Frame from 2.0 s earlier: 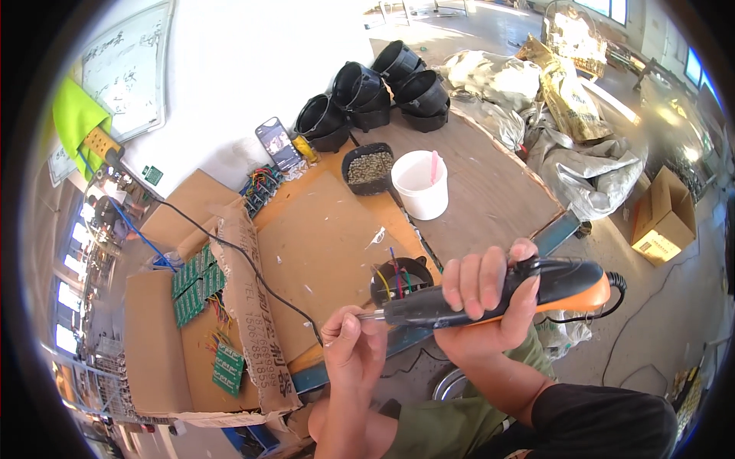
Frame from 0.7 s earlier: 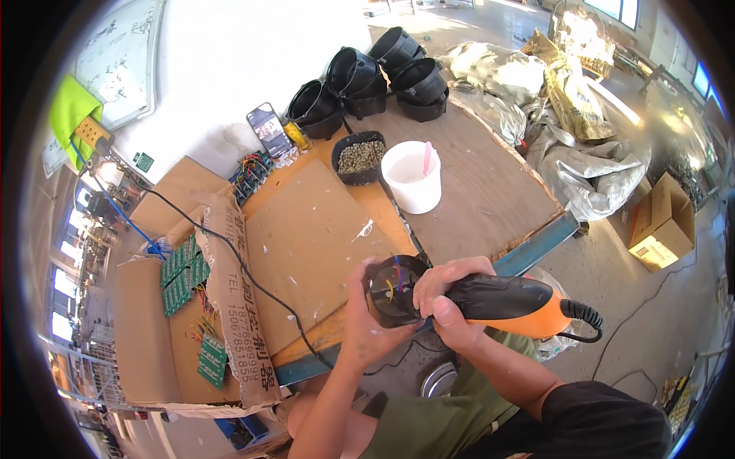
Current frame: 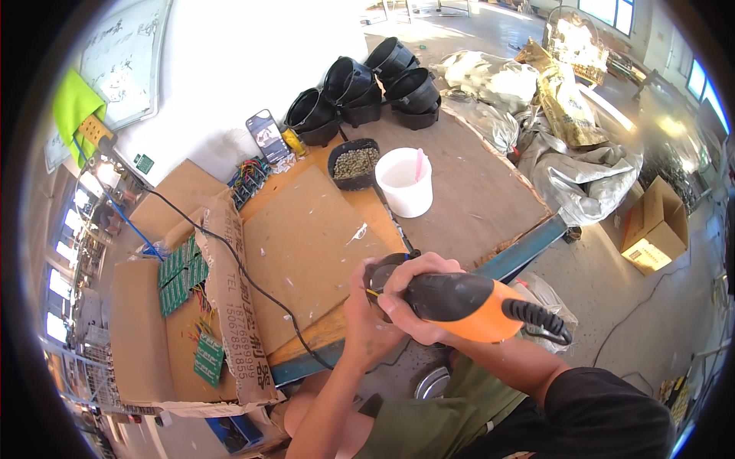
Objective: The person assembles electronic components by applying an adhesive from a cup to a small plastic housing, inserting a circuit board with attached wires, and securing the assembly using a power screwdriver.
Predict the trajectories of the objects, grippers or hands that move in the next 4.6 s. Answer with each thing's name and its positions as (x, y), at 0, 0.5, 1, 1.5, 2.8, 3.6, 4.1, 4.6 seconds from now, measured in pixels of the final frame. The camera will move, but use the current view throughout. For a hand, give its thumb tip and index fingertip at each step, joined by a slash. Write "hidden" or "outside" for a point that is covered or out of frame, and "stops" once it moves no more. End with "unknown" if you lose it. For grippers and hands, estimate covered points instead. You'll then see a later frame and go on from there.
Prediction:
orange and black power screwdriver: (462, 305) (418, 273) (407, 266) (409, 249) (450, 222) (449, 228) stops
round black housing with wires: (382, 281) (382, 289) (382, 296) (382, 304) (283, 342) (291, 320) (280, 326) (252, 325)
left hand: (418, 304)/(377, 261) (410, 298)/(372, 260) (408, 298)/(377, 264) (413, 304)/(378, 258) (358, 345)/(252, 313) (331, 304)/(276, 291) (316, 315)/(258, 303) (289, 315)/(225, 312)
right hand: (384, 299)/(400, 281) (362, 293)/(372, 279) (356, 295)/(359, 275) (359, 285)/(360, 255) (453, 205)/(437, 223) (322, 336)/(306, 294) (356, 323)/(326, 287) (387, 291)/(367, 263)

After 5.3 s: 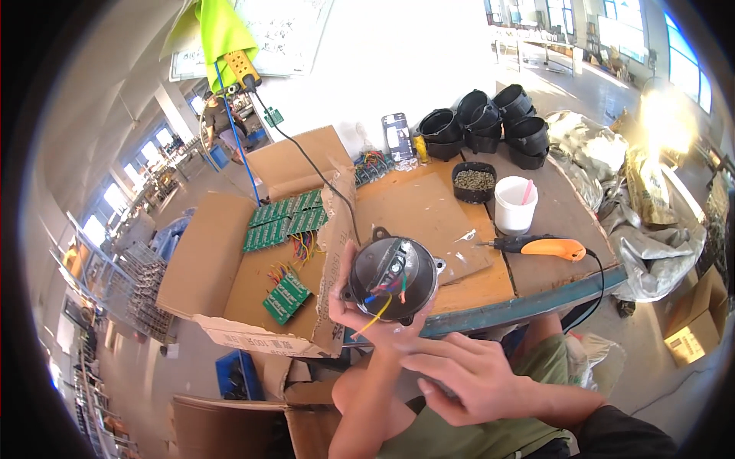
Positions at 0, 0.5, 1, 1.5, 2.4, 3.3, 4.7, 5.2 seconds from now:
round black housing with wires: (392, 279) (398, 280) (416, 279) (399, 266) (228, 450) (387, 375) (399, 372) (399, 372)
left hand: (434, 286)/(343, 278) (439, 285)/(347, 277) (407, 284)/(372, 272) (431, 300)/(367, 252) (251, 457)/(211, 452) (422, 394)/(338, 364) (435, 396)/(369, 356) (433, 398)/(369, 355)
right hand: (437, 369)/(413, 355) (429, 369)/(414, 352) (416, 356)/(410, 343) (527, 269)/(522, 265) (433, 305)/(428, 290) (393, 402)/(393, 336) (394, 374)/(398, 330) (389, 377)/(393, 334)

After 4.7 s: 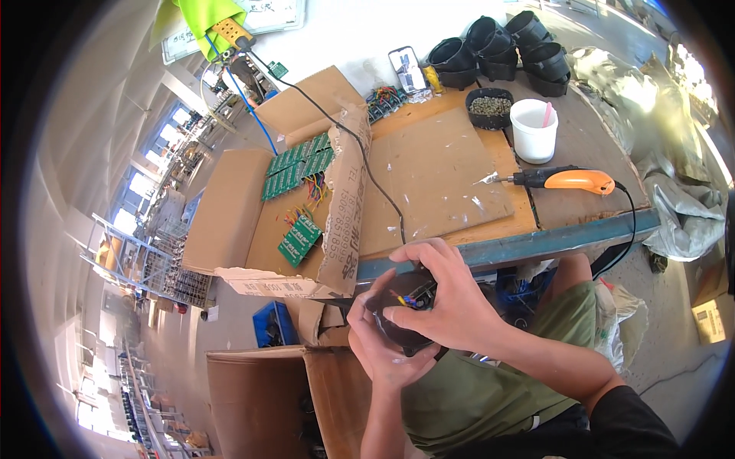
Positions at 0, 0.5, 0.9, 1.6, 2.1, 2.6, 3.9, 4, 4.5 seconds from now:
round black housing with wires: (404, 308) (405, 308) (408, 306) (413, 305) (405, 310) (264, 397) hidden hidden hidden
left hand: (445, 337)/(373, 290) (443, 339)/(374, 289) (447, 336)/(376, 289) (446, 336)/(377, 290) (442, 342)/(377, 290) (287, 403)/(246, 396) (445, 300)/(431, 287) (437, 246)/(426, 238) (436, 220)/(416, 210)
right hand: (399, 310)/(402, 260) (394, 313)/(398, 265) (395, 311)/(400, 266) (400, 314)/(406, 271) (407, 328)/(403, 269) (469, 270)/(465, 279) (451, 287)/(458, 306) (483, 264)/(484, 284) (531, 266)/(533, 282)

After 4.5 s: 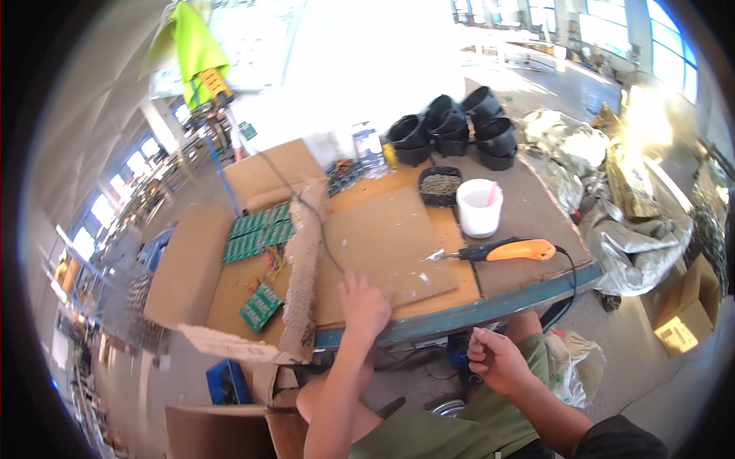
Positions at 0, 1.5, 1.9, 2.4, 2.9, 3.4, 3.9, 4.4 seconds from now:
single green circuit board with colored wires: (269, 298) (308, 270) (309, 263) (361, 264) (441, 313) (403, 237) (360, 245) (352, 241)
green circuit board panel with colored wires: (257, 313) (291, 272) (292, 269) (311, 295) (259, 311) stops
left hand: (392, 291)/(373, 280) (318, 307)/(299, 268) (320, 295)/(301, 260) (309, 297)/(289, 254) (386, 283)/(361, 269) (383, 226)/(389, 221) (333, 235)/(334, 227) (338, 238)/(337, 236)
right hand: (479, 331)/(482, 344) (309, 276)/(329, 285) (311, 268)/(330, 280) (364, 249)/(374, 262) (443, 286)/(423, 318) (395, 230)/(395, 239) (342, 226)/(346, 243) (348, 234)/(355, 238)

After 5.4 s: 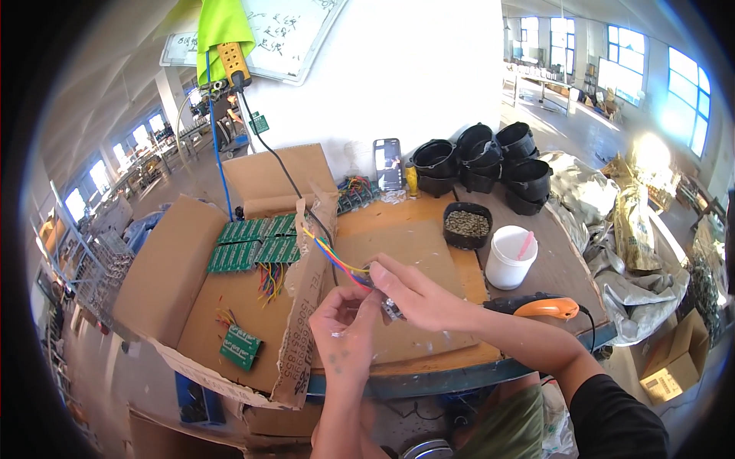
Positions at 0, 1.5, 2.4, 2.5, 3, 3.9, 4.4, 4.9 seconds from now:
single green circuit board with colored wires: (387, 302) (380, 310) (395, 284) (403, 271) (391, 302) (392, 306) (395, 300) (404, 283)
left hand: (376, 291)/(375, 292) (361, 298)/(362, 293) (361, 299)/(363, 291) (390, 310)/(392, 298) (345, 286)/(347, 283) (352, 292)/(353, 293) (342, 295)/(342, 299) (358, 312)/(375, 312)
right hand: (376, 266)/(374, 289) (367, 282)/(362, 290) (390, 242)/(382, 260) (400, 231)/(387, 252) (378, 256)/(367, 281) (375, 264)/(368, 285) (383, 257)/(368, 274) (397, 241)/(380, 260)

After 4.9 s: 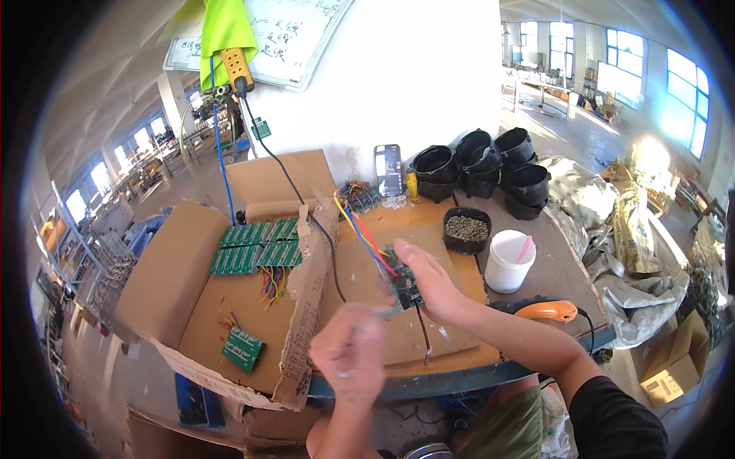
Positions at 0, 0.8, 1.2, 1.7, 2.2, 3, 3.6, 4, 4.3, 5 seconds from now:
single green circuit board with colored wires: (404, 286) (387, 313) (392, 302) (376, 320) (383, 304) (379, 294) (399, 301) (392, 309) (389, 326) (381, 310)
left hand: (360, 314)/(376, 314) (318, 330)/(332, 273) (368, 305)/(365, 292) (338, 296)/(338, 291) (377, 309)/(370, 309) (351, 305)/(360, 296) (361, 316)/(357, 278) (418, 331)/(356, 273) (365, 303)/(353, 305) (337, 319)/(359, 305)
right hand: (398, 245)/(382, 264) (371, 281)/(368, 289) (377, 271)/(374, 279) (362, 302)/(365, 301) (375, 277)/(371, 290) (367, 296)/(364, 298) (381, 259)/(367, 282) (374, 261)/(359, 289) (363, 286)/(346, 306) (360, 306)/(361, 298)

